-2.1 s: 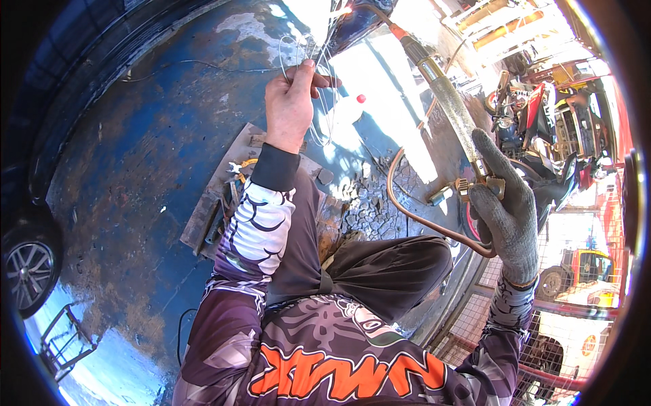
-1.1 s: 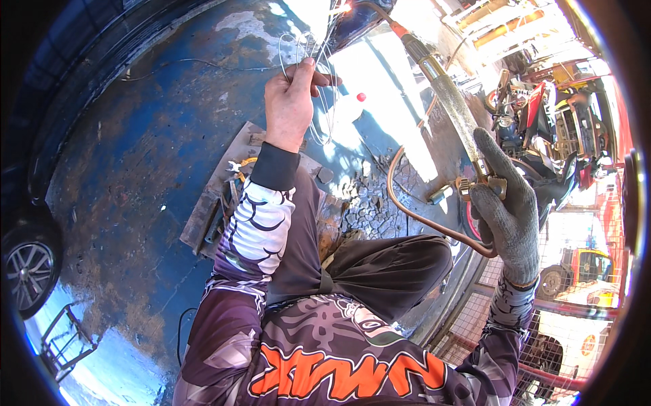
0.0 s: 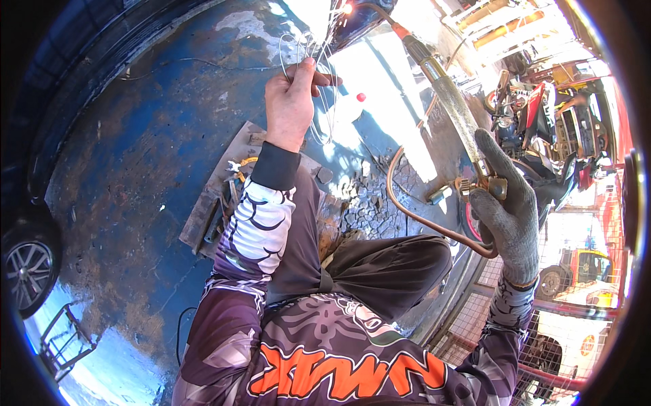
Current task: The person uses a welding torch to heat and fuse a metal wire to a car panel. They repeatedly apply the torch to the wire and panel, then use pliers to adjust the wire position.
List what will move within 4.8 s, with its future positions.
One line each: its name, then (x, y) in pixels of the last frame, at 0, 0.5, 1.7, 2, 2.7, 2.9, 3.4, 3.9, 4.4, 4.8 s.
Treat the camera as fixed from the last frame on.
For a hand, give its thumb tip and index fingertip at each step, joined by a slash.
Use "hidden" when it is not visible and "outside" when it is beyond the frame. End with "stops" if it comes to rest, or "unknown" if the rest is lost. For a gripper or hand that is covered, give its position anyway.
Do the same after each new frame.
right hand: (473, 196)/(481, 147) (476, 194)/(484, 142) (482, 189)/(485, 145) stops

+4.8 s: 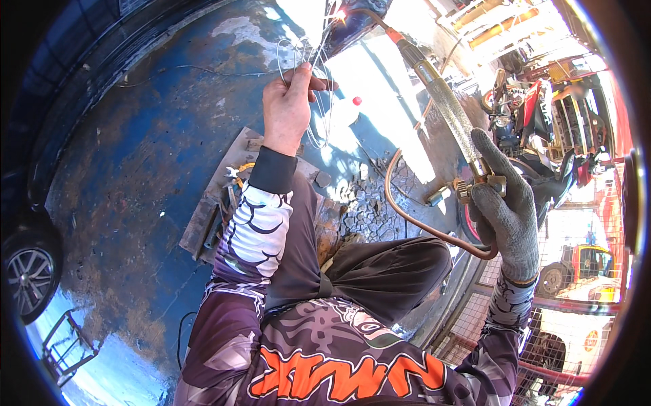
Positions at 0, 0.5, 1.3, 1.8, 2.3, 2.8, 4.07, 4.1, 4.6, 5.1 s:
brass gas welding torch with hose: (445, 101) (444, 101) (445, 101) (444, 102) (450, 99) (500, 146) (487, 190) (486, 190) (469, 169) (414, 130)
coil of silver filler wire: (308, 88) (306, 89) (307, 89) (307, 89) (296, 90) (261, 90) (270, 99) (269, 99) (239, 107) (307, 127)
long screwdriver with orange handle: (314, 65) (314, 65) (314, 65) (314, 65) (314, 65) (305, 95) (307, 99) (307, 98) (305, 90) (305, 90)
left hand: (306, 66)/(315, 91) (304, 66)/(313, 91) (305, 66)/(317, 90) (304, 66)/(314, 91) (291, 67)/(305, 87) (291, 95)/(283, 102) (289, 111)/(287, 112) (288, 109)/(286, 111) (243, 88)/(248, 92) (298, 108)/(311, 116)

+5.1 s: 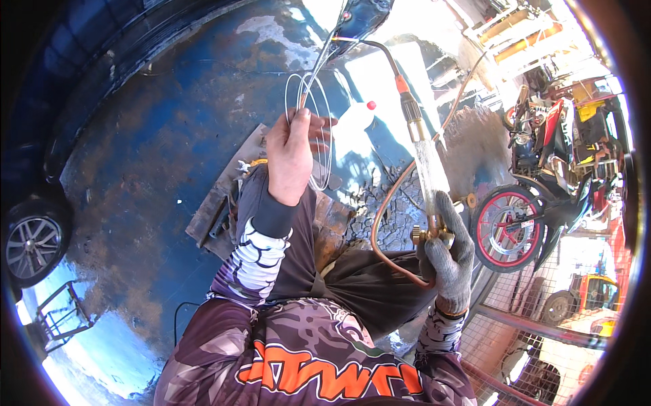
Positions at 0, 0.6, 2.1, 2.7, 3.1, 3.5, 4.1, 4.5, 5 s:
brass gas welding torch with hose: (419, 137) (418, 119) stops
coil of silver filler wire: (309, 127) (319, 102) stops
left hand: (301, 107)/(315, 116) (317, 89)/(328, 103) stops
right hand: (429, 243)/(438, 201) (431, 218)/(447, 168) stops

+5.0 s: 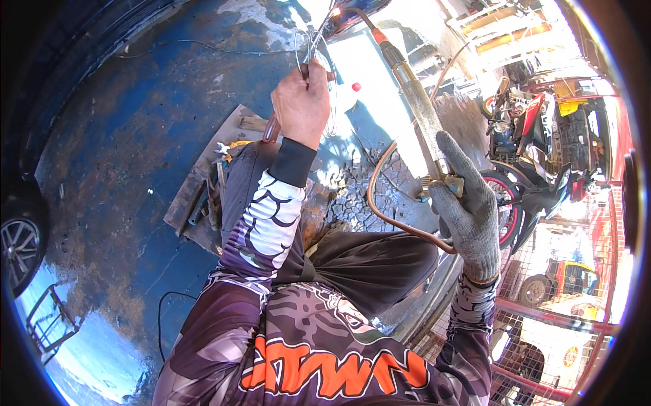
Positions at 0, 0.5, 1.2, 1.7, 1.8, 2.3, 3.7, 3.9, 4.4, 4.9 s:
brass gas welding torch with hose: (414, 96) (415, 96) (414, 97) (414, 96) (414, 96) (415, 96) (463, 140) (452, 147) (466, 163) (474, 174)
coil of silver filler wire: (315, 74) (315, 74) (315, 74) (315, 74) (315, 74) (316, 75) (216, 60) (265, 79) (271, 84) (274, 82)
left hand: (316, 63)/(325, 80) (316, 63)/(325, 80) (315, 63)/(325, 79) (317, 64)/(324, 79) (317, 64)/(324, 79) (317, 64)/(324, 80) (246, 67)/(247, 65) (282, 95)/(270, 87) (288, 105)/(275, 106) (292, 104)/(274, 105)
right hand: (432, 191)/(443, 143) (432, 191)/(444, 143) (431, 191)/(442, 144) (432, 191)/(443, 143) (432, 190)/(442, 143) (431, 192)/(443, 145) (450, 247)/(458, 200) (435, 253)/(442, 207) (442, 252)/(455, 216) (448, 251)/(458, 217)

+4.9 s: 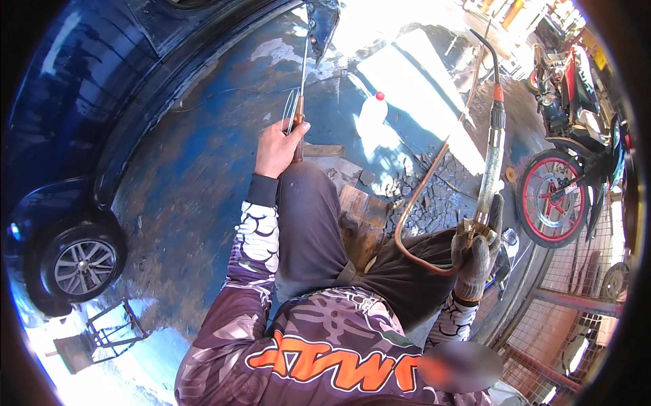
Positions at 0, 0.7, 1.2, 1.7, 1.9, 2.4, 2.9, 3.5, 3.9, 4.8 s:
brass gas welding torch with hose: (495, 147) (527, 160) (525, 161) (526, 166) (524, 172) (527, 169) (527, 170) (526, 171) (521, 174) (536, 177)
coil of silver filler wire: (291, 112) (282, 111) (267, 111) (227, 120) (228, 171) (275, 201) (327, 175) hidden hidden hidden
long screwdriver with orange handle: (301, 97) (298, 100) (292, 95) (247, 102) (244, 157) (285, 187) (337, 175) (326, 165) stops
left hand: (308, 126)/(299, 130) (300, 123)/(291, 130) (289, 118)/(284, 127) (248, 134)/(242, 139) (246, 179)/(241, 181) (289, 198)/(292, 202) (327, 188)/(322, 180) (318, 184)/(316, 175) (322, 187)/(321, 179) (313, 163)/(316, 157)
right hand: (480, 238)/(494, 201) (513, 226)/(516, 195) (510, 228)/(515, 197) (512, 231)/(517, 198) (516, 229)/(519, 196) (520, 230)/(507, 209) (522, 238)/(503, 213) (517, 241)/(513, 204) (501, 233)/(499, 209) (515, 221)/(523, 202)

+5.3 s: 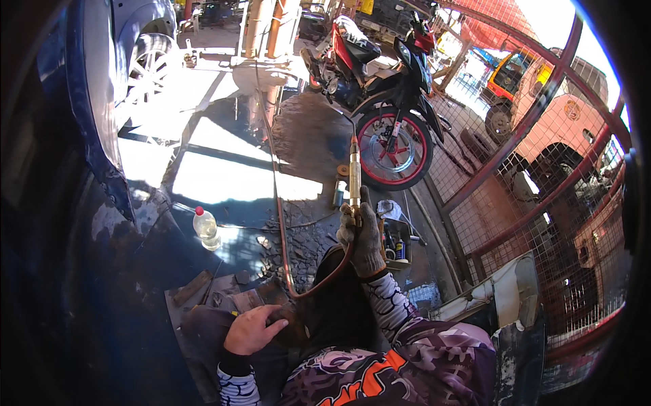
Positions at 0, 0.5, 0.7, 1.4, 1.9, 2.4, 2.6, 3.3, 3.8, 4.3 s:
brass gas welding torch with hose: (355, 173) (346, 173) (350, 173) (339, 171) (335, 172) (340, 169) (343, 174) (343, 169) (353, 169) (350, 173)
long screwdriver with orange handle: (207, 294) (207, 294) (207, 294) (207, 294) (207, 294) (207, 294) (207, 294) (207, 294) (214, 294) (160, 301)
left hand: (284, 321)/(276, 308) (289, 320)/(282, 308) (289, 320)/(281, 311) (283, 326)/(278, 314) (277, 328)/(272, 312) (277, 321)/(271, 307) (259, 334)/(256, 317) (211, 303)/(206, 300) (220, 311)/(212, 310) (177, 321)/(161, 313)
right hand: (365, 206)/(360, 189) (371, 200)/(350, 199) (372, 195)/(351, 196) (364, 192)/(343, 195) (360, 193)/(338, 195) (364, 197)/(344, 194) (368, 198)/(349, 199) (374, 202)/(351, 202) (381, 202)/(360, 200) (376, 203)/(354, 202)

